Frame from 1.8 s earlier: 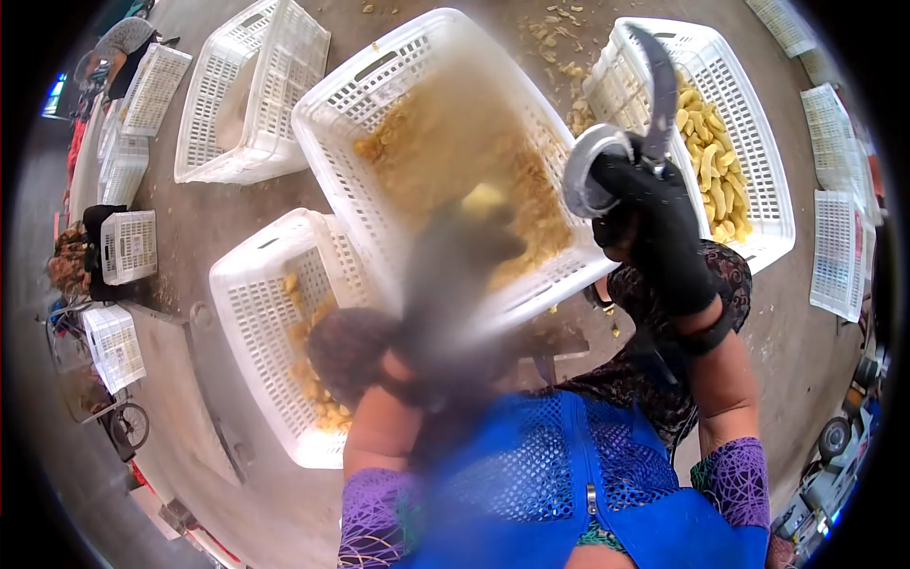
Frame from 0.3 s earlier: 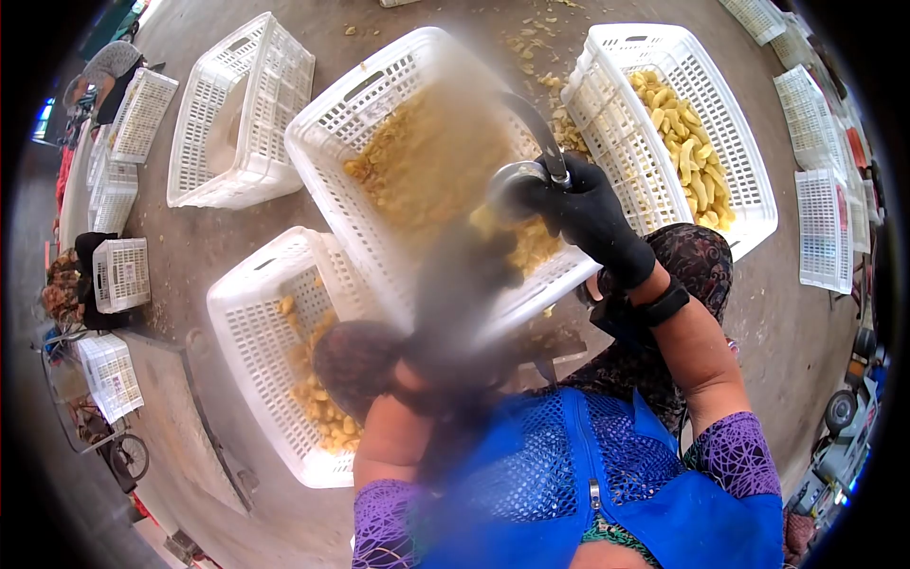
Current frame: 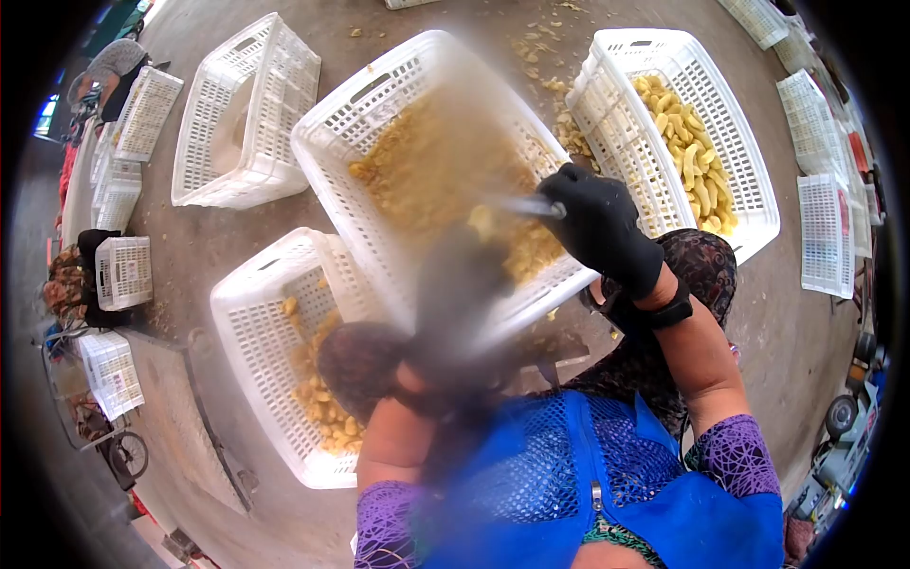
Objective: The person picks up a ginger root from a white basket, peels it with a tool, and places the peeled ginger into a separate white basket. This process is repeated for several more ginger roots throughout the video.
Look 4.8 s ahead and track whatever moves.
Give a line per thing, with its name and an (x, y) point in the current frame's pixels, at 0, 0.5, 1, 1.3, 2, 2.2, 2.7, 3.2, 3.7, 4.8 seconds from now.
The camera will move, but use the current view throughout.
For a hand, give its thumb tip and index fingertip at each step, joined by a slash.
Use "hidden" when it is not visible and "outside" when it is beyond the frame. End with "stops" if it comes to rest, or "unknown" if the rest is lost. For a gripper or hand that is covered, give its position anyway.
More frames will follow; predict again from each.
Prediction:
curved peeling knife with round metal scraper: (535, 208) (523, 217) (548, 209) (566, 212) (675, 197) (757, 164) (756, 155) (710, 144) (691, 134) (608, 131)
small yellow ginger piece: (482, 220) (483, 229) (491, 229) (474, 230) (633, 224) (735, 140) hidden hidden hidden hidden
left hand: (560, 295)/(512, 229) (509, 265)/(512, 242) (511, 251)/(507, 240) (492, 251)/(486, 242) (617, 250)/(625, 218) (573, 266)/(585, 230) (291, 380)/(289, 368) (321, 390)/(325, 388) (345, 375)/(339, 368) (436, 245)/(430, 214)
right hand: (541, 202)/(546, 193) (547, 210)/(553, 206) (547, 214)/(549, 196) (574, 217)/(563, 215) (652, 234)/(640, 221) (771, 158)/(750, 154) (769, 156)/(731, 113) (716, 141)/(682, 119) (689, 127)/(655, 112) (586, 159)/(597, 176)

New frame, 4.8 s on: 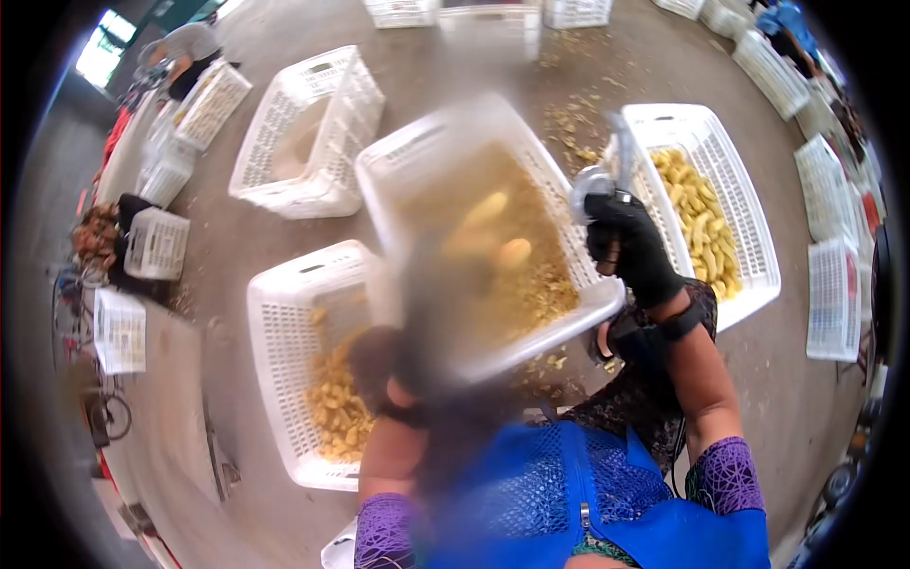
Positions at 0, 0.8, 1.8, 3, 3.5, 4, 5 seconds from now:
curved peeling knife with round metal scraper: (611, 182) (534, 202) (555, 205) (544, 215) (563, 202) (565, 202) (575, 197)
large branched ginger root: (486, 235) (506, 254) (505, 259) (496, 255) (496, 250) (498, 254) (519, 262)
left hand: (477, 248)/(475, 228) (510, 265)/(504, 241) (509, 278)/(513, 257) (506, 276)/(500, 265) (493, 275)/(503, 265) (509, 272)/(514, 262) (525, 291)/(510, 257)
right hand: (594, 202)/(601, 217) (534, 209)/(532, 215) (533, 227)/(529, 224) (535, 220)/(531, 224) (546, 209)/(545, 218) (546, 214)/(547, 220) (558, 208)/(560, 216)

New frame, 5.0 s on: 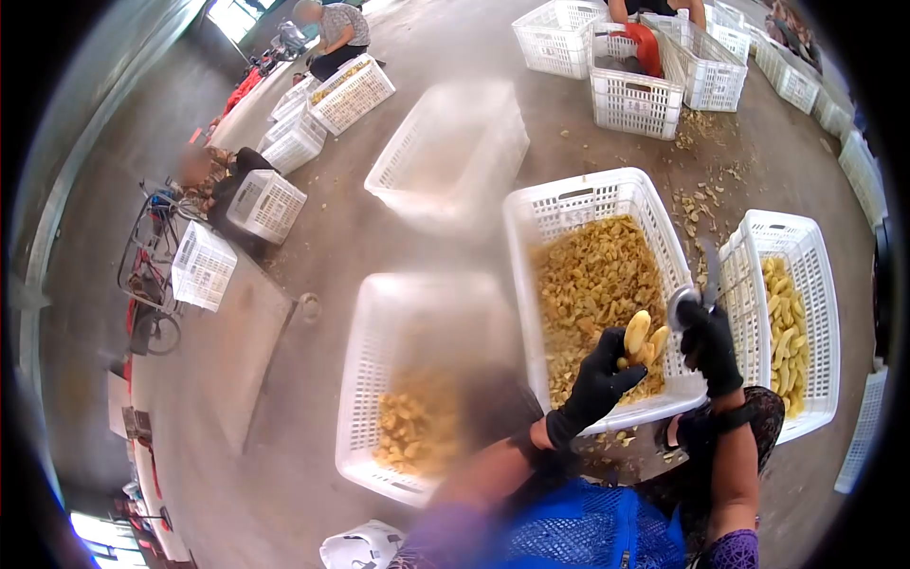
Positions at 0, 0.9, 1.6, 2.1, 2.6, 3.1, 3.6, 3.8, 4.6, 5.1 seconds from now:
curved peeling knife with round metal scraper: (701, 296) (676, 316) (690, 314) (673, 330) (671, 325) (691, 325) (709, 315) (702, 319) (699, 311) (719, 303)
large branched ginger root: (644, 343) (642, 349) (638, 354) (642, 364) (636, 360) (631, 355) (632, 364) (637, 369) (629, 334) (633, 350)
left hand: (642, 369)/(637, 336) (646, 366)/(635, 348) (644, 350)/(638, 332) (621, 358)/(621, 352) (618, 353)/(618, 353) (614, 356)/(617, 342) (628, 356)/(637, 336) (633, 348)/(637, 344) (653, 379)/(652, 344) (643, 388)/(640, 347)
right hand: (685, 302)/(684, 310) (659, 327)/(658, 320) (669, 320)/(671, 319) (668, 333)/(668, 324) (657, 335)/(660, 323) (676, 330)/(675, 328) (688, 329)/(690, 321) (682, 329)/(684, 325) (684, 319)/(680, 318) (703, 306)/(697, 306)

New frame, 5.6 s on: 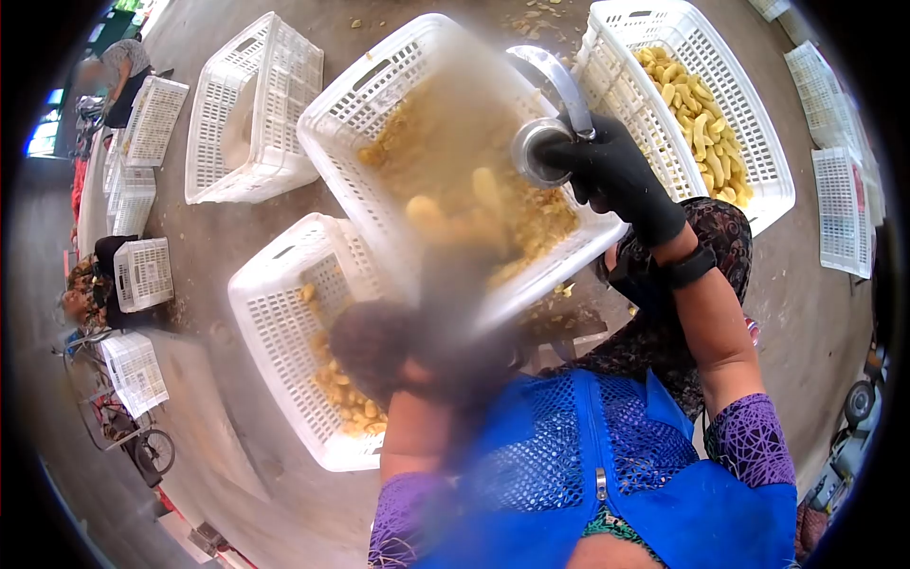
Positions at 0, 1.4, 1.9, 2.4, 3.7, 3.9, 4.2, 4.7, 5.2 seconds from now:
curved peeling knife with round metal scraper: (567, 125) (542, 134) (537, 145) (542, 161) (546, 154) (531, 161) (548, 155) (553, 149) (583, 127)
large branched ginger root: (461, 216) (487, 212) (511, 220) (491, 227) (486, 221) (489, 228) (484, 222) (500, 230) (517, 224)
left hand: (504, 247)/(500, 226) (488, 216)/(486, 192) (499, 217)/(483, 193) (511, 228)/(481, 208) (509, 232)/(508, 224) (505, 238)/(509, 232) (506, 236)/(512, 220) (523, 237)/(505, 211) (528, 239)/(515, 197)
right hand: (544, 145)/(551, 145) (525, 168)/(520, 170) (522, 161)/(516, 169) (521, 183)/(517, 181) (520, 171)/(519, 166) (509, 178)/(506, 174) (528, 163)/(528, 160) (526, 171)/(525, 164) (552, 140)/(549, 139)

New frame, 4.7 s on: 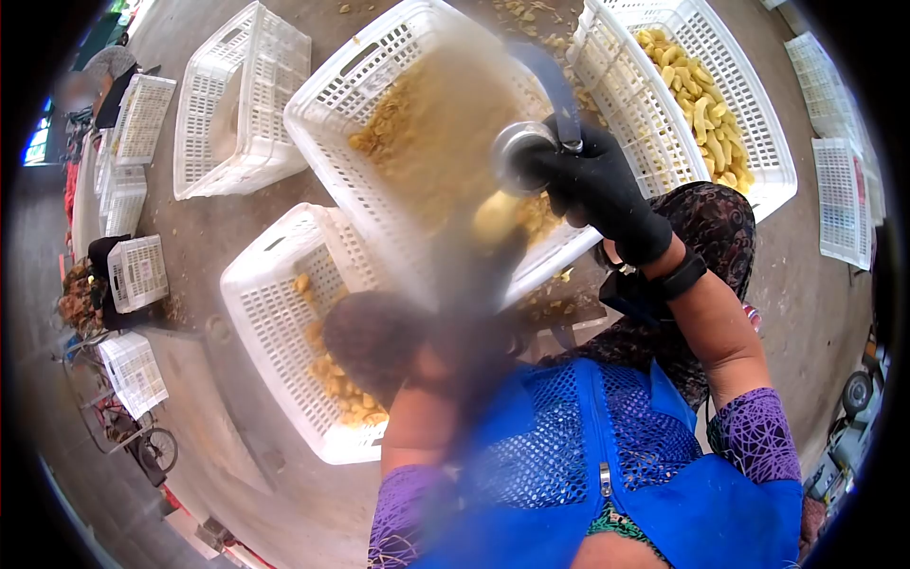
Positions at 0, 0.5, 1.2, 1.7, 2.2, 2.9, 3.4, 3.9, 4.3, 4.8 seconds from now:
curved peeling knife with round metal scraper: (553, 131) (585, 107) (592, 99) (536, 152) (597, 111) (535, 187) (524, 192) (533, 205) (540, 192) (533, 196)
large branched ginger root: (496, 216) (515, 210) (475, 199) (481, 210) (478, 211) (467, 213) (478, 210) (468, 217) (461, 210) (470, 213)
left hand: (521, 224)/(502, 196) (526, 226)/(512, 182) (514, 218)/(497, 172) (526, 224)/(512, 175) (470, 212)/(454, 181) (507, 246)/(484, 183) (492, 214)/(483, 173) (528, 270)/(501, 216) (519, 259)/(497, 217) (509, 249)/(494, 221)
right hand: (524, 155)/(522, 147) (552, 121)/(548, 120) (567, 114)/(564, 116) (519, 170)/(518, 158) (560, 133)/(557, 135) (528, 214)/(510, 194) (521, 214)/(502, 190) (531, 235)/(511, 215) (536, 210)/(527, 197) (535, 207)/(522, 196)

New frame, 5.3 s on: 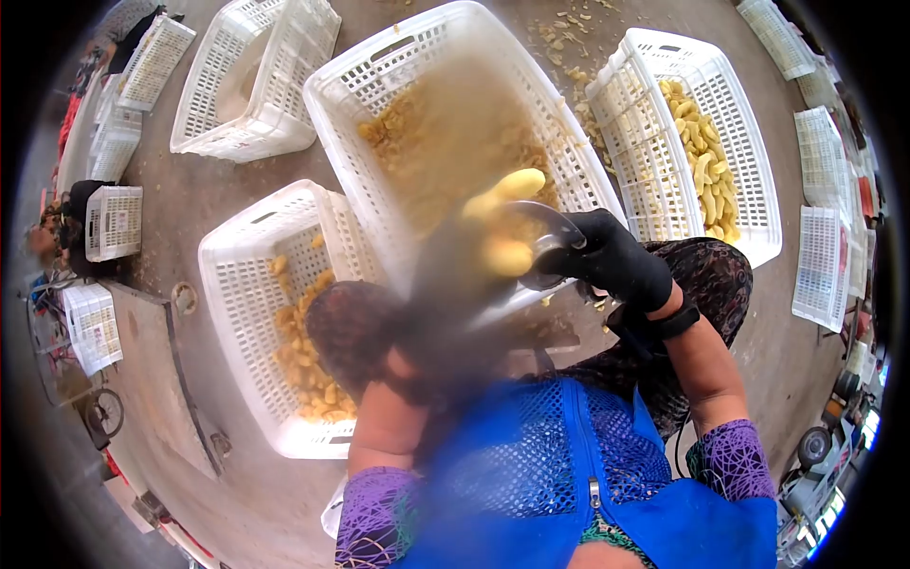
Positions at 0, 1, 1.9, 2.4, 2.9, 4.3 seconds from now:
curved peeling knife with round metal scraper: (555, 228) (633, 189) (617, 184) (577, 193) (584, 188) (579, 168)
large branched ginger root: (505, 219) (526, 229) (517, 283) (536, 291) (520, 264) (524, 234)
left hand: (554, 280)/(534, 237) (581, 278)/(552, 240) (550, 266)/(532, 239) (547, 254)/(551, 242) (529, 238)/(540, 220) (531, 239)/(517, 242)
right hand: (545, 262)/(524, 218) (612, 224)/(592, 208) (619, 183)/(587, 165) (594, 201)/(555, 174) (560, 184)/(540, 167) (556, 189)/(560, 175)

